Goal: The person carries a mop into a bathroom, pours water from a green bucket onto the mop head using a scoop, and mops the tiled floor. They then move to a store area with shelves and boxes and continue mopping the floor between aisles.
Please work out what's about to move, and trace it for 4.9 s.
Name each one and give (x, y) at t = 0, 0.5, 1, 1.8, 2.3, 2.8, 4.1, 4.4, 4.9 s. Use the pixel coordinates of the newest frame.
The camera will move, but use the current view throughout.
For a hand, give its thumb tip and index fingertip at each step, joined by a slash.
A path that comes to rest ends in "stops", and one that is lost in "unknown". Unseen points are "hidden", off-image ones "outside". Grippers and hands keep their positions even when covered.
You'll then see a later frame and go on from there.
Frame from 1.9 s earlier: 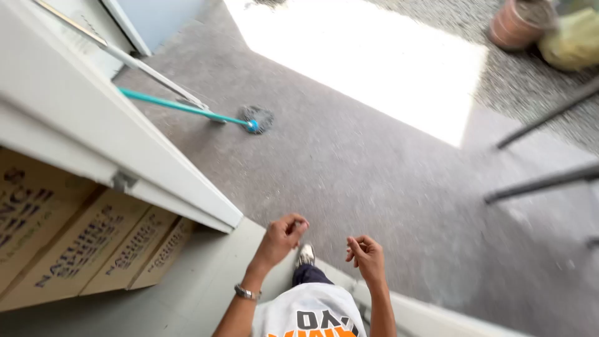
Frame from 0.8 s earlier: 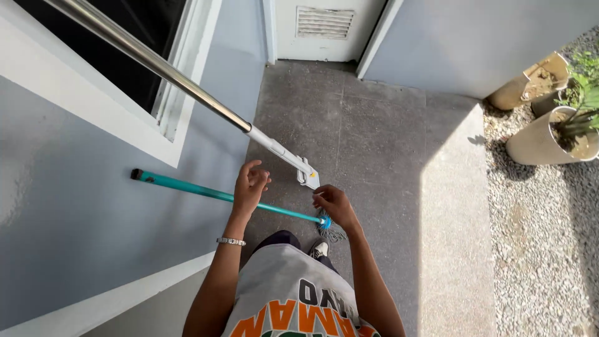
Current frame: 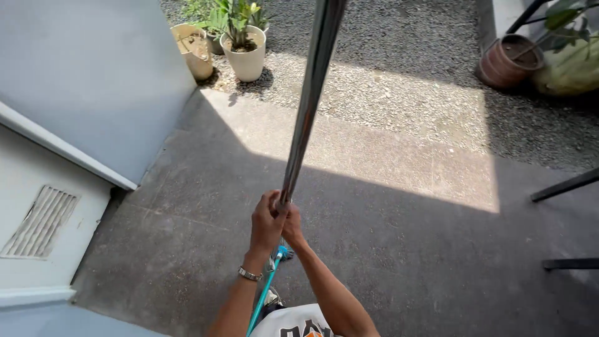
flat mop with steel handle: (284, 205) (474, 241) (566, 329) outside outside outside outside outside outside
left hand: (289, 204)/(278, 196) (425, 261)/(426, 241) (541, 334)/(547, 319) outside outside outside outside outside outside
right hand: (275, 204)/(276, 211) (477, 234)/(478, 238) outside outside outside outside outside outside outside

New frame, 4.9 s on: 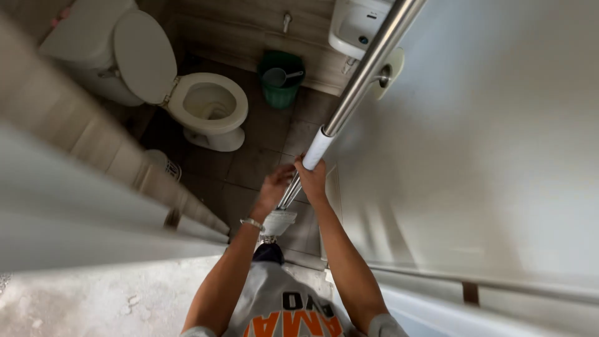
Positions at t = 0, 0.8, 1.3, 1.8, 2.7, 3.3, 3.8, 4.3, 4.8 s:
flat mop with steel handle: (317, 150) outside outside outside (221, 19) (225, 41) (224, 48) (236, 65) (243, 74)
left hand: (285, 179)/(290, 164) outside outside outside outside (225, 7)/(218, 13) (218, 16)/(207, 25) (237, 43)/(229, 52) (253, 68)/(251, 77)
right hand: (296, 162)/(299, 160) (260, 20)/(260, 9) (238, 2)/outside outside (219, 45)/(220, 51) (219, 62)/(223, 69) (219, 61)/(224, 70) (223, 73)/(227, 77) (228, 73)/(229, 77)

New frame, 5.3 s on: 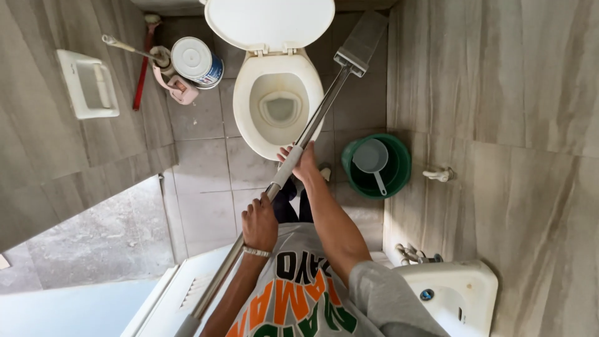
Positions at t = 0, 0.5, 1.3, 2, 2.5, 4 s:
flat mop with steel handle: (287, 167) (284, 172) (278, 206) (299, 202) (299, 203) (288, 205)
pale blue plastic water scoop: (371, 157) (371, 157) (371, 157) (371, 161) (371, 166) (388, 111)
left hand: (266, 212)/(260, 198) (267, 210)/(261, 198) (310, 170)/(297, 167) (317, 177)/(311, 175) (317, 180)/(310, 178) (309, 180)/(302, 176)
right hand: (312, 142)/(292, 149) (311, 145)/(292, 147) (315, 172)/(306, 179) (372, 188)/(380, 187) (364, 180)/(368, 186) (376, 131)/(379, 132)

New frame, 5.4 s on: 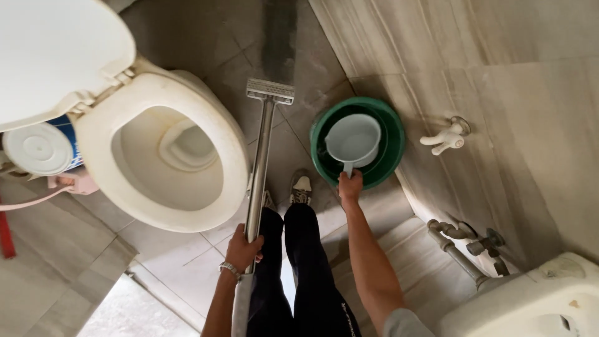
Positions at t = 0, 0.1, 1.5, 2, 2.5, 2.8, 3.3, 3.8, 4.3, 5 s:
flat mop with steel handle: (243, 296) (249, 296) (246, 265) (246, 258) (248, 258) outside outside (288, 336) outside (250, 291)
pale blue plastic water scoop: (353, 141) (348, 149) (335, 113) (311, 103) (305, 67) (353, 112) (344, 164) stops
left hand: (261, 236)/(252, 228) (266, 235)/(258, 234) (252, 270)/(245, 270) (251, 260)/(243, 260) (255, 260)/(249, 261) (265, 268)/(261, 273) (294, 258)/(292, 267) outside outside outside
right hand: (344, 170)/(348, 168) (340, 171)/(340, 172) (357, 157)/(354, 146) (342, 144)/(342, 129) (327, 119)/(328, 101) (351, 152)/(348, 150) (315, 214)/(302, 219) (272, 208)/(274, 211) (228, 328)/(231, 332) (252, 234)/(255, 229)

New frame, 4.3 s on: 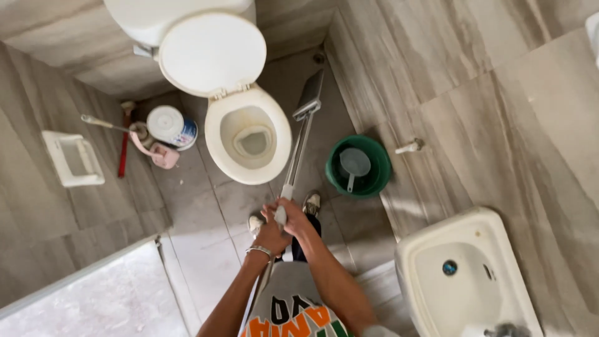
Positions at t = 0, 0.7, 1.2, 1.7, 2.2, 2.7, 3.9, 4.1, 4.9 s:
flat mop with steel handle: (283, 208) (297, 179) (308, 160) (302, 172) (306, 162) (287, 183) (275, 198) (278, 193) (280, 176)
left hand: (289, 238)/(263, 207) (261, 276)/(256, 254) (261, 292)/(256, 277) (291, 227)/(286, 238) (291, 235)/(283, 246) (295, 208)/(280, 203) (287, 222)/(255, 189) (279, 243)/(255, 210) (267, 245)/(245, 217)
right hand: (279, 199)/(279, 204) (296, 171)/(298, 171) (308, 157)/(309, 159) (302, 164)/(301, 163) (303, 157)/(302, 164) (286, 172)/(285, 175) (275, 175)/(277, 179) (278, 169)/(279, 174) (282, 153)/(282, 158)

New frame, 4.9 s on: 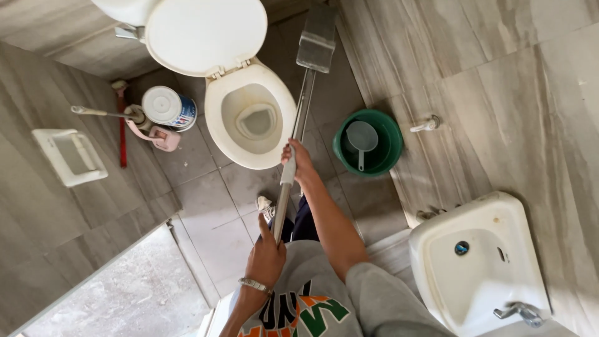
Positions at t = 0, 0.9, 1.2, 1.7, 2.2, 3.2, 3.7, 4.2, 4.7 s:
flat mop with steel handle: (289, 168) (324, 116) (315, 119) (297, 182) (313, 210) (271, 226) (180, 335) outside outside
left hand: (280, 245)/(257, 217) (283, 280)/(256, 247) (286, 279)/(261, 246) (299, 235)/(257, 213) (320, 232)/(305, 230) (258, 271)/(257, 273) outside outside outside
right hand: (290, 140)/(289, 146) (326, 92)/(325, 100) (314, 102)/(314, 108) (292, 160)/(292, 166) (318, 186)/(309, 195) (273, 185)/(272, 189) (208, 254)/(210, 254) outside outside

